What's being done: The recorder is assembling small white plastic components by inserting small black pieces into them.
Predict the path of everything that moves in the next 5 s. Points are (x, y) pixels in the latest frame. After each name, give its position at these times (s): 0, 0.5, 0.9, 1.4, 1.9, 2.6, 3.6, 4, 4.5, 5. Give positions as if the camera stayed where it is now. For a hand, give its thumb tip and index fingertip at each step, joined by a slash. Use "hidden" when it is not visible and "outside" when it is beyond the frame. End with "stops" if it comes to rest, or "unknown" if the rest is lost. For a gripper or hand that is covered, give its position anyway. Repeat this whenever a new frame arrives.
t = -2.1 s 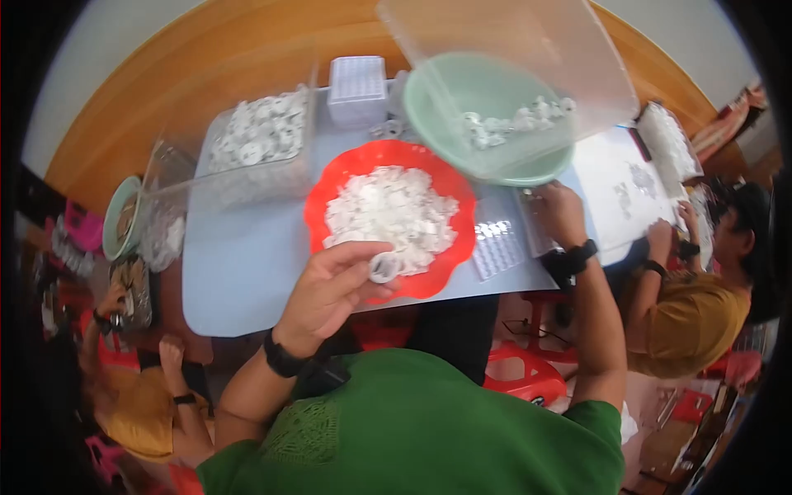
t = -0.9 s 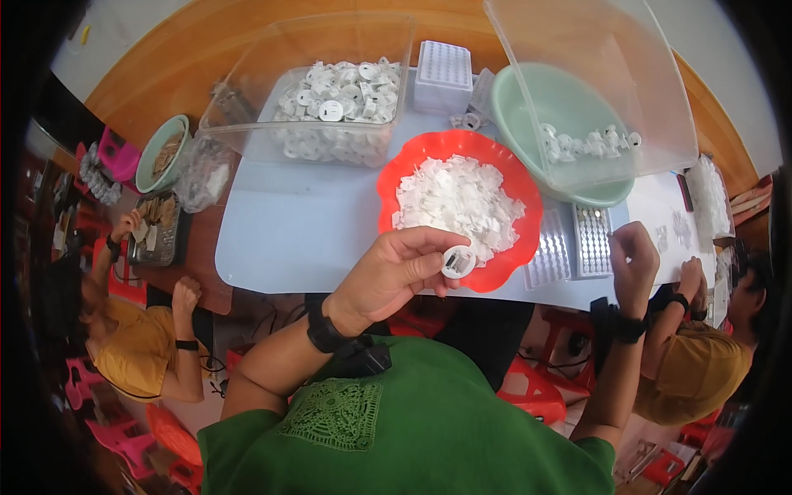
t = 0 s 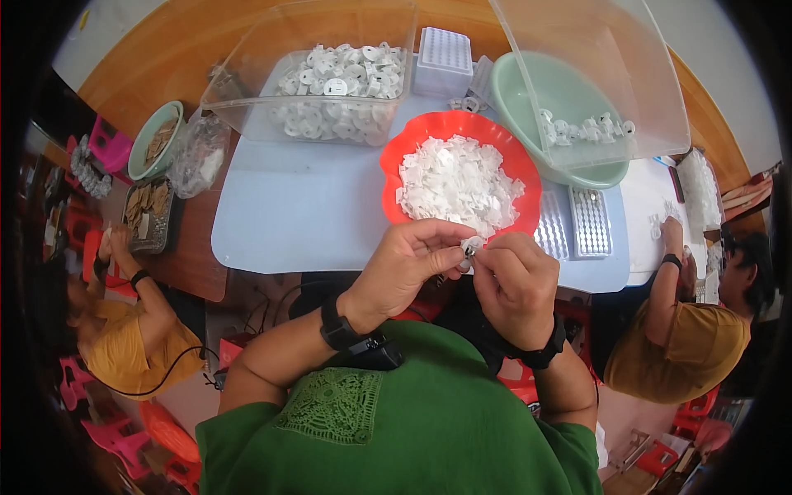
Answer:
round white plastic housing: (470, 252) (468, 254) (474, 251) (457, 228) (466, 231) (472, 250) (474, 267) stops
small button cell: (473, 251) (469, 255) (474, 253) (457, 231) (467, 234) (473, 252) hidden hidden hidden hidden
small button cell: hidden hidden hidden hidden hidden (492, 256) (475, 267) (469, 270) (471, 268) hidden
left hand: (460, 253)/(472, 233) (457, 253)/(470, 239) (460, 245)/(476, 234) (442, 219)/(457, 212) (447, 223)/(460, 213) (457, 243)/(474, 229) (466, 266)/(480, 252) (462, 269)/(476, 255) (462, 265)/(475, 251) (461, 271)/(466, 234)
right hand: (484, 260)/(490, 261) (481, 261)/(486, 260) (559, 245)/(562, 245) (607, 216)/(604, 211) (599, 207)/(601, 208) (499, 263)/(509, 256) (486, 275)/(489, 270) (481, 271)/(497, 261) (474, 273)/(476, 261) (479, 277)/(484, 255)

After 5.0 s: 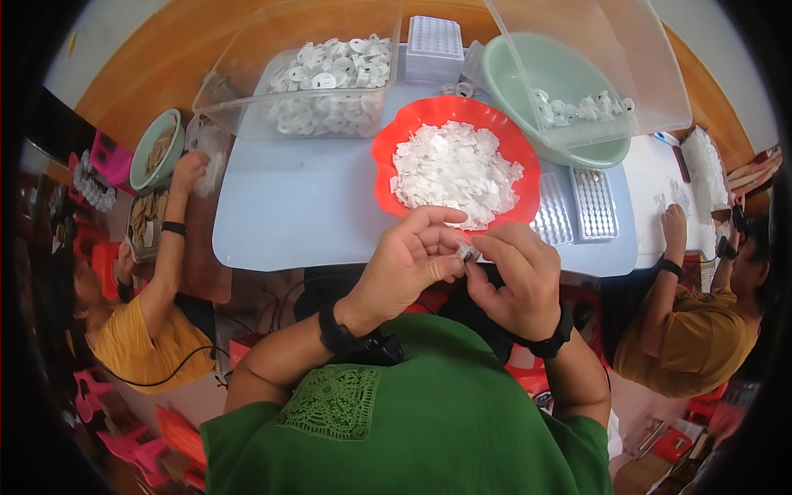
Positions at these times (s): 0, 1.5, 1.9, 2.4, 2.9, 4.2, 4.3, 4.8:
round white plastic housing: (467, 252) (374, 201) (388, 207) (443, 215) (460, 219) (458, 231) (458, 233) (461, 239)
small button cell: hidden (375, 200) (389, 205) (444, 213) (461, 217) hidden hidden hidden
small white plastic cover: hidden hidden hidden (484, 204) (502, 203) (461, 235) (460, 237) (464, 243)
left hand: (459, 257)/(463, 219) (355, 198)/(374, 185) (372, 207)/(389, 194) (428, 212)/(445, 196) (441, 212)/(463, 203) (440, 222)/(466, 212) (439, 224)/(465, 213) (447, 229)/(470, 219)
right hand: (479, 263)/(481, 240) (460, 187)/(471, 180) (485, 171)/(492, 171) (493, 209)/(486, 188) (510, 211)/(506, 203) (486, 235)/(468, 212) (486, 237)/(467, 214) (491, 247)/(469, 220)

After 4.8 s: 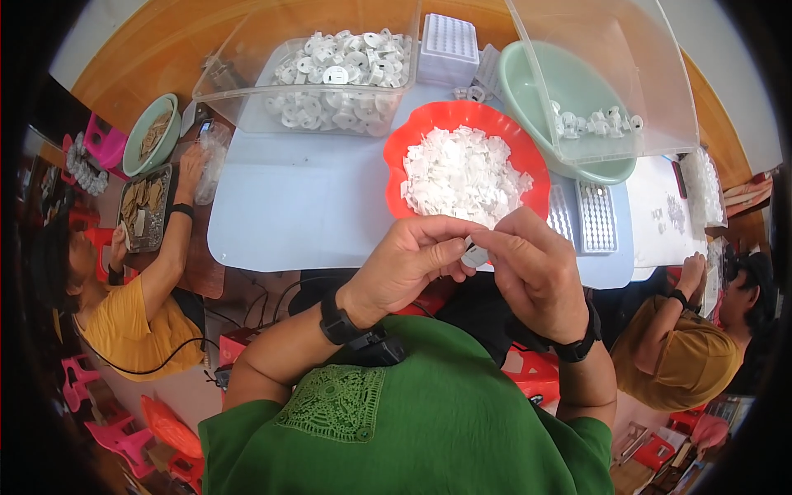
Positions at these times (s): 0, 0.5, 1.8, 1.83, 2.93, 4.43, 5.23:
round white plastic housing: (474, 252) (479, 250) (470, 251) (471, 251) (334, 22) hidden hidden
small white plastic cover: (476, 256) (482, 251) (473, 252) (473, 253) (334, 22) hidden hidden
left hand: (460, 241)/(482, 232) (465, 246)/(478, 234) (465, 254)/(476, 235) (465, 256)/(476, 236) (316, 21)/(334, 24) (411, 196)/(419, 187) (439, 199)/(462, 192)
right hand: (503, 261)/(485, 235) (496, 253)/(502, 244) (476, 260)/(485, 254) (476, 260)/(487, 255) (554, 257)/(552, 244) (555, 123)/(556, 116) (567, 193)/(576, 185)

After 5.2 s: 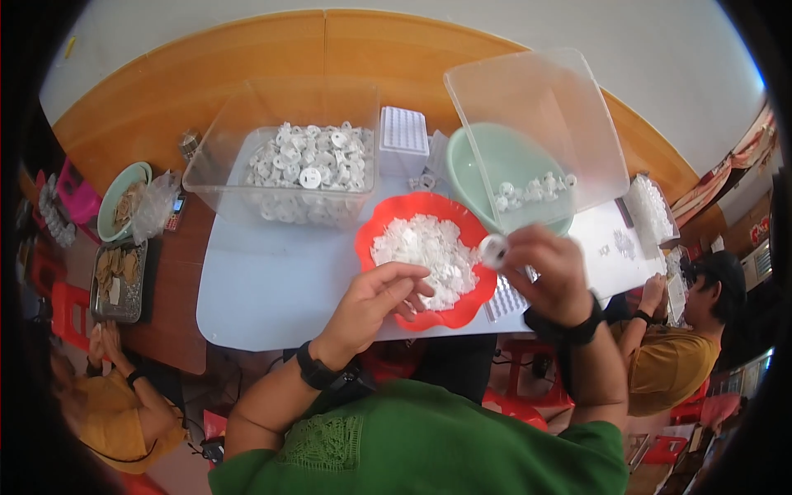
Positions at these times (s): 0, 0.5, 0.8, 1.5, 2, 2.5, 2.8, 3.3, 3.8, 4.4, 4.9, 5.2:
round white plastic housing: (493, 251) (445, 316) (452, 321) (435, 318) (416, 296) (399, 281) (407, 288) (410, 294) (406, 295) (428, 304) stops
small button cell: hidden hidden hidden hidden hidden hidden hidden hidden hidden (505, 297) (458, 311) (453, 308)
left hand: (407, 282)/(425, 274) (428, 310)/(447, 302) (441, 310)/(457, 304) (414, 290)/(426, 295) (406, 283)/(421, 272) (382, 277)/(403, 266) (394, 288)/(409, 271) (397, 296)/(411, 277) (393, 297)/(407, 278) (415, 304)/(432, 287) (411, 310)/(428, 291) (413, 309)/(431, 294)
right hand: (509, 264)/(514, 259) (452, 333)/(466, 322) (448, 337)/(464, 326) (438, 339)/(468, 324) (455, 336)/(478, 318) (547, 296)/(549, 292) (542, 265)/(541, 262) (539, 260)/(539, 258) (539, 262)/(538, 262) (510, 299)/(512, 295) (464, 319)/(460, 310) (460, 314)/(456, 307)

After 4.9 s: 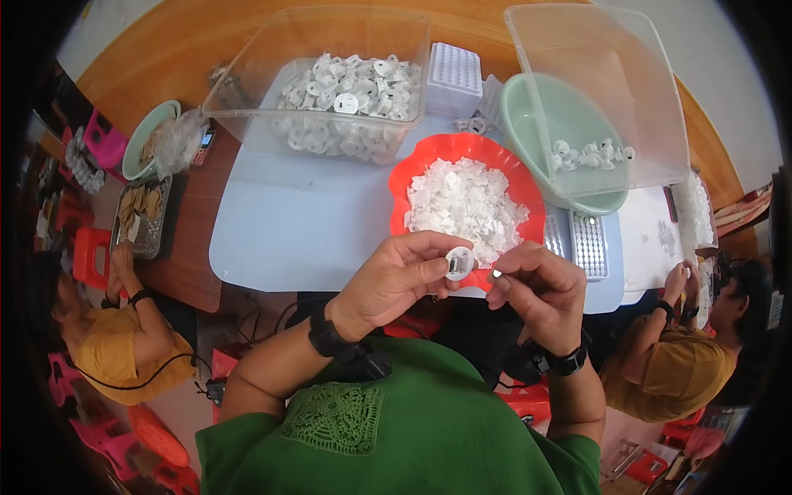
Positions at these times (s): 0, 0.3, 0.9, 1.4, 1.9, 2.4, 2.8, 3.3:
round white plastic housing: (459, 264) (461, 265) (463, 264) (468, 268) (471, 273) (475, 277) (451, 254) (448, 251)
small button cell: (496, 273) (492, 268) (493, 269) (483, 271) (471, 273) (476, 277) (452, 257) (450, 253)
left hand: (443, 264)/(466, 245) (446, 263)/(469, 248) (445, 255)/(467, 252) (454, 265)/(471, 253) (458, 270)/(475, 257) (465, 272)/(480, 259) (438, 247)/(453, 239) (436, 244)/(452, 234)
right hand: (502, 283)/(499, 272) (499, 277)/(495, 268) (499, 275)/(498, 264) (493, 278)/(493, 266) (485, 281)/(484, 271) (494, 273)/(499, 267) (591, 250)/(590, 247) (578, 225)/(574, 218)

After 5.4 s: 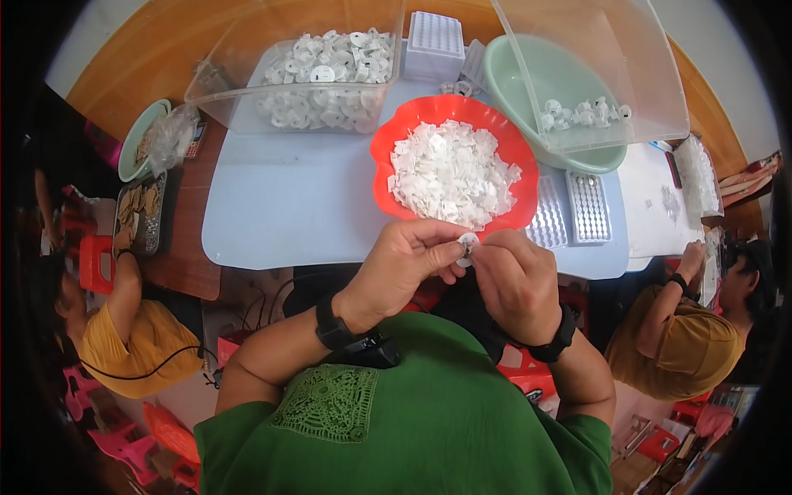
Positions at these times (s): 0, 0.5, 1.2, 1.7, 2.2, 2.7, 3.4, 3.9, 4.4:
round white plastic housing: (467, 249) (462, 251) (467, 255) (467, 252) (464, 257) (465, 266) (383, 201) (386, 202) (418, 213)
small button cell: hidden hidden hidden hidden hidden hidden (384, 204) (389, 205) (419, 216)
small button cell: (469, 249) (463, 251) (468, 256) (468, 253) hidden hidden (384, 199) (388, 200) (419, 211)
left hand: (460, 245)/(474, 236) (457, 251)/(469, 239) (462, 257)/(475, 244) (460, 248)/(467, 224) (456, 260)/(465, 233) (463, 281)/(473, 246) (362, 194)/(391, 186) (368, 201)/(391, 186) (398, 208)/(424, 195)
right hand: (482, 261)/(487, 257) (479, 259)/(482, 255) (476, 258)/(486, 247) (475, 256)/(478, 249) (473, 270)/(474, 244) (477, 276)/(479, 256) (497, 204)/(495, 195) (461, 175)/(466, 173) (484, 206)/(475, 200)

